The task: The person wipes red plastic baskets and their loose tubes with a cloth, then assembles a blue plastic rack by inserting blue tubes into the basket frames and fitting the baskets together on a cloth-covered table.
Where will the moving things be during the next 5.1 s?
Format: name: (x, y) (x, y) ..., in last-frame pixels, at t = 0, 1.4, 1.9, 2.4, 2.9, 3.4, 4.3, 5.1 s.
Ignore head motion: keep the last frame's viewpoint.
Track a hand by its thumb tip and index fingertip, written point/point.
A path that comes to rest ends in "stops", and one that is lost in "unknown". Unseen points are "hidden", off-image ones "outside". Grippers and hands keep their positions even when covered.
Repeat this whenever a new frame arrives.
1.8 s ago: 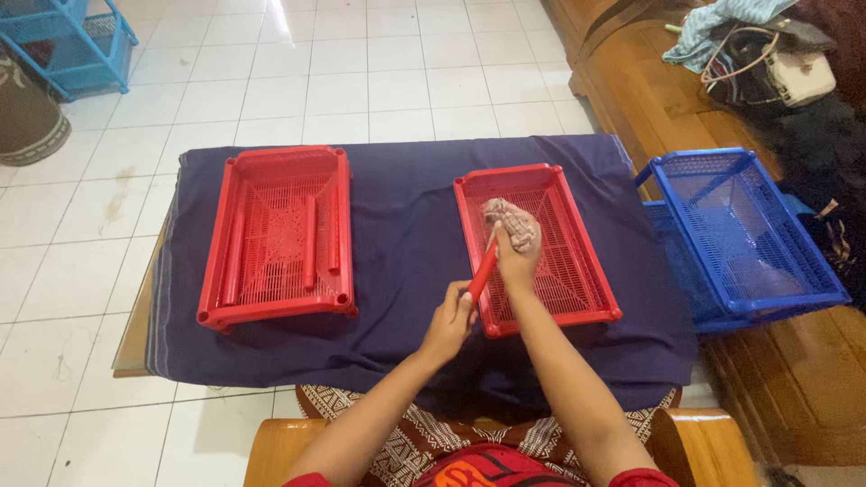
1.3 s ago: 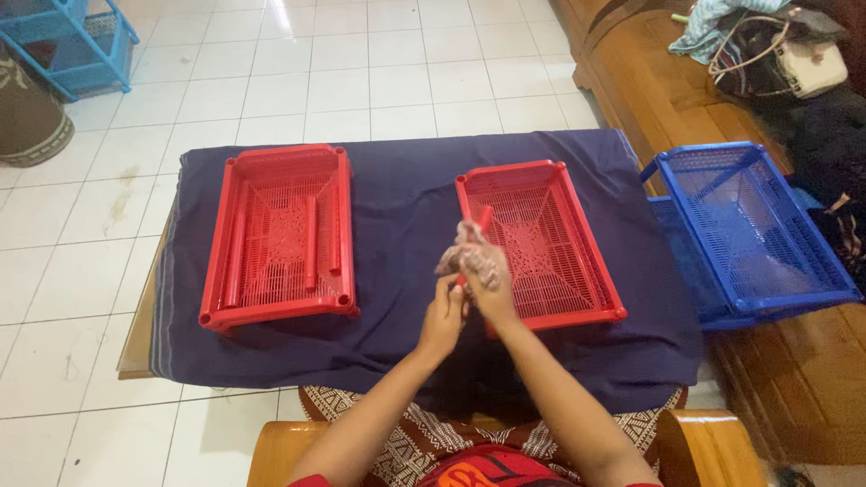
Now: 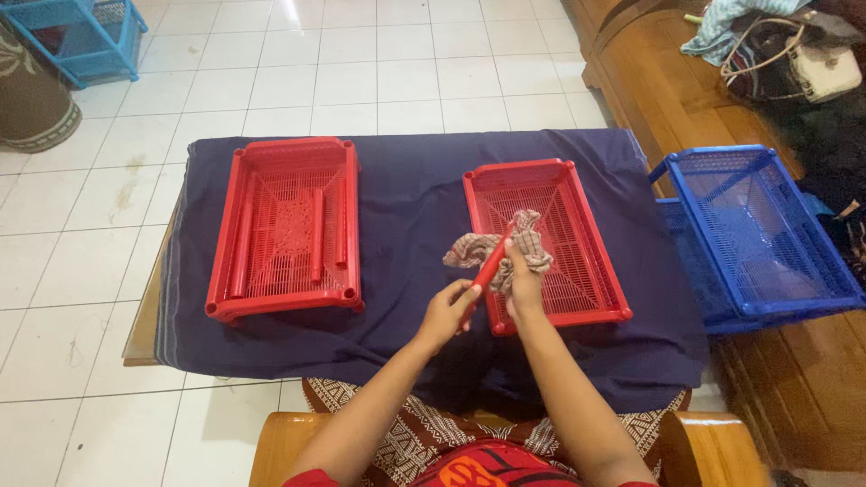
red plastic tube: (491, 264) (471, 241) (484, 255) (492, 261) (488, 262) (488, 266) (417, 210) (260, 243)
beige patterned wiping cloth: (509, 252) (478, 246) (455, 258) (485, 246) (468, 264) (474, 261) (535, 264) (525, 263)
left hand: (476, 289)/(480, 293) (455, 274)/(459, 290) (463, 293)/(461, 290) (468, 288)/(465, 294) (467, 288)/(463, 288) (471, 288)/(465, 290) (408, 247)/(407, 245) (330, 238)/(319, 224)
right hand: (510, 244)/(514, 233) (457, 261)/(466, 247) (455, 286)/(454, 261) (484, 256)/(486, 230) (466, 276)/(468, 250) (471, 272)/(475, 246) (543, 261)/(547, 252) (533, 263)/(538, 254)

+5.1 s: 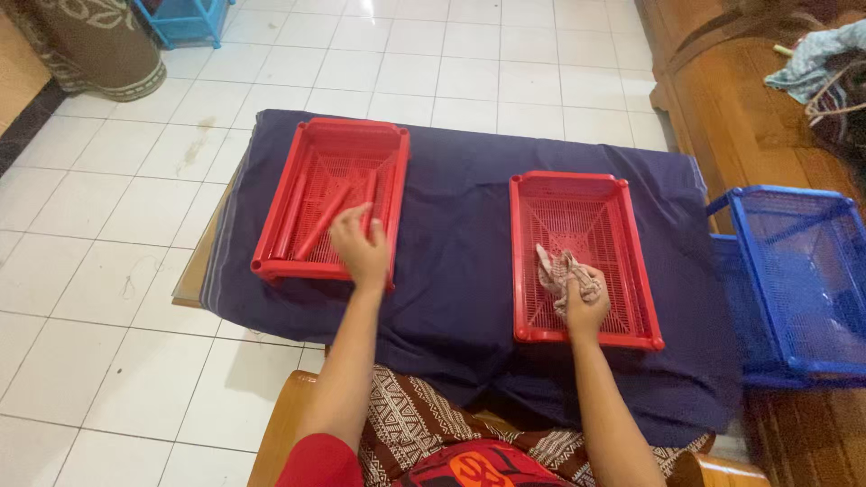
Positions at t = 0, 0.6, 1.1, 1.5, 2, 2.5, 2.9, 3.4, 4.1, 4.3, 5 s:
beige patterned wiping cloth: (563, 276) (561, 279) (534, 288) (467, 307) (519, 309) (471, 301) (530, 305) (476, 303) (481, 303) (477, 303) (585, 296)
red plastic mesh basket: (580, 258) (582, 259) (528, 245) (518, 246) stops
left hand: (376, 220)/(368, 206) (525, 310)/(507, 271) (458, 278)/(448, 257) (454, 278)/(441, 259) (450, 278)/(440, 260) (451, 279)/(440, 260) (451, 278)/(440, 260) (450, 279)/(439, 260) (451, 278)/(440, 260) (451, 279)/(441, 260) (460, 278)/(439, 246)
right hand: (572, 277)/(578, 269) (567, 278)/(573, 270) (540, 296)/(545, 283) (452, 330)/(463, 313) (515, 321)/(523, 315) (454, 317)/(463, 305) (526, 319)/(535, 315) (465, 322)/(471, 308) (468, 319)/(473, 304) (465, 321)/(470, 306) (598, 297)/(596, 293)

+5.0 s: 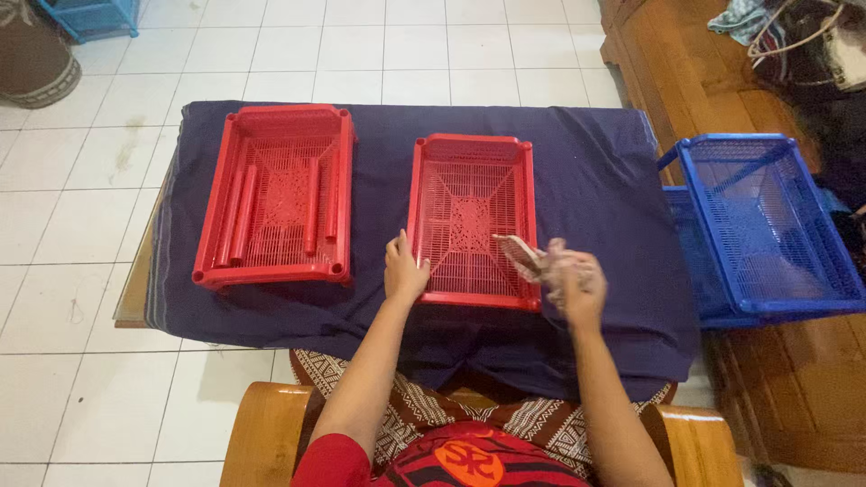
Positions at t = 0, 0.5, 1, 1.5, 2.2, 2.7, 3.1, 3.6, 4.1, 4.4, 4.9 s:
beige patterned wiping cloth: (548, 266) (520, 218) (527, 255) (520, 200) (529, 266) (521, 201) (531, 258) (402, 245) (420, 208) (422, 226) (421, 165)
left hand: (425, 261)/(399, 230) (415, 263)/(401, 228) (416, 263)/(400, 227) (416, 265)/(403, 229) (417, 263)/(404, 228) (416, 263)/(404, 227) (418, 262)/(403, 232) (418, 260)/(407, 234) (419, 255)/(410, 225) (423, 247)/(407, 226) (419, 258)/(417, 222)
right hand: (561, 266)/(559, 262) (519, 231)/(523, 214) (525, 264)/(537, 256) (523, 202)/(531, 191) (526, 277)/(539, 270) (521, 209)/(533, 195) (525, 266)/(540, 258) (401, 251)/(396, 237) (413, 219)/(413, 204) (415, 241)/(405, 228) (421, 173)/(412, 158)

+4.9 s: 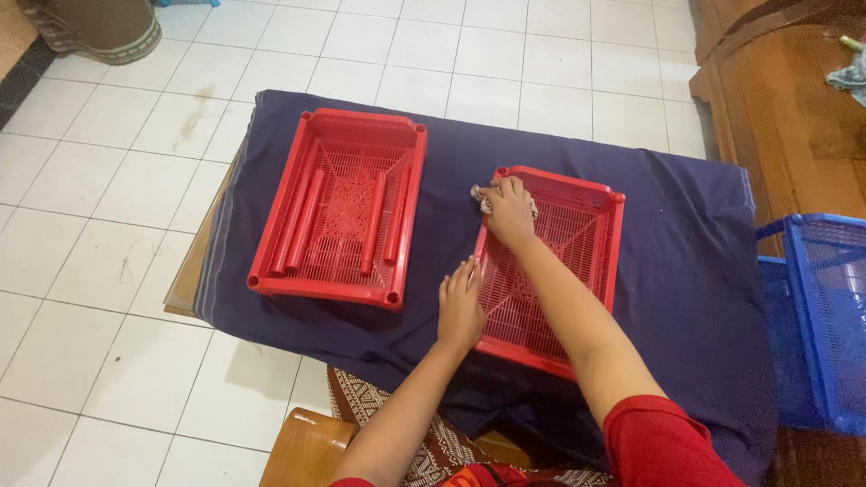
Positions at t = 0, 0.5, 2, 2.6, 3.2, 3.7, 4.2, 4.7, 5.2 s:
beige patterned wiping cloth: (490, 200) (487, 234) (541, 230) (539, 277) (538, 282) (535, 261) (536, 254) (538, 259) (536, 271)
right hand: (488, 208)/(482, 191) (482, 259)/(466, 246) (539, 266)/(531, 239) (540, 315)/(524, 291) (534, 318)/(522, 299) (538, 292)/(528, 277) (541, 287)/(532, 269) (539, 296)/(530, 277) (541, 308)/(528, 291)

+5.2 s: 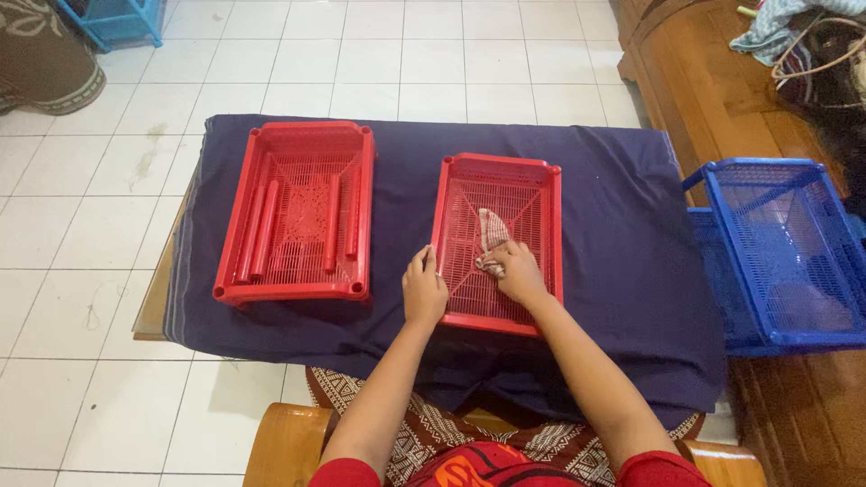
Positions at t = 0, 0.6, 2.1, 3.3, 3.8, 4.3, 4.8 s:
beige patterned wiping cloth: (491, 242) (482, 251) (461, 280) (517, 212) (500, 251) (505, 197) (462, 269)
right hand: (501, 275)/(486, 261) (481, 280)/(469, 271) (468, 304)/(462, 299) (516, 226)/(513, 210) (499, 278)/(496, 263) (500, 208)/(499, 195) (468, 294)/(454, 281)

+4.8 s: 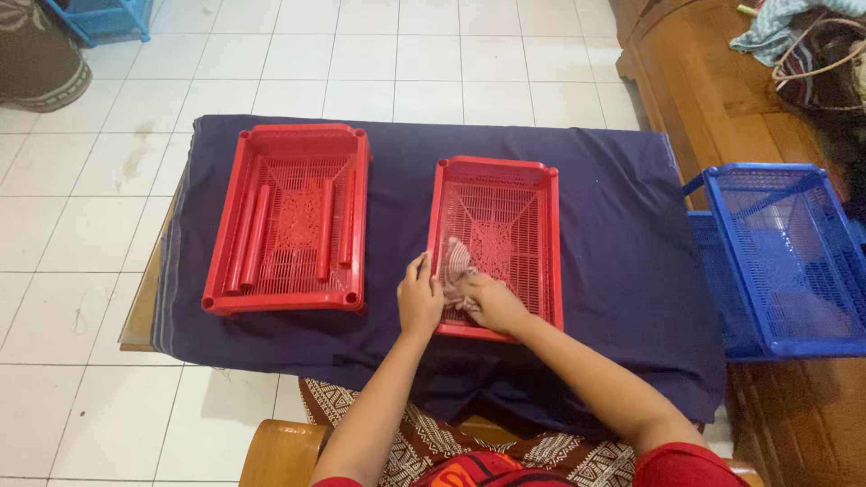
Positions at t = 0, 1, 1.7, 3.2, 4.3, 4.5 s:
beige patterned wiping cloth: (459, 277) (450, 261) (437, 173) (445, 308) (501, 306) (453, 307)
left hand: (435, 277)/(427, 253) (431, 274)/(421, 249) (433, 274)/(424, 252) (427, 273)/(408, 245) (436, 278)/(424, 253) (437, 279)/(424, 253)
right hand: (466, 303)/(450, 289) (460, 281)/(448, 271) (431, 184)/(423, 176) (439, 311)/(422, 289) (520, 329)/(519, 314) (460, 328)/(457, 313)

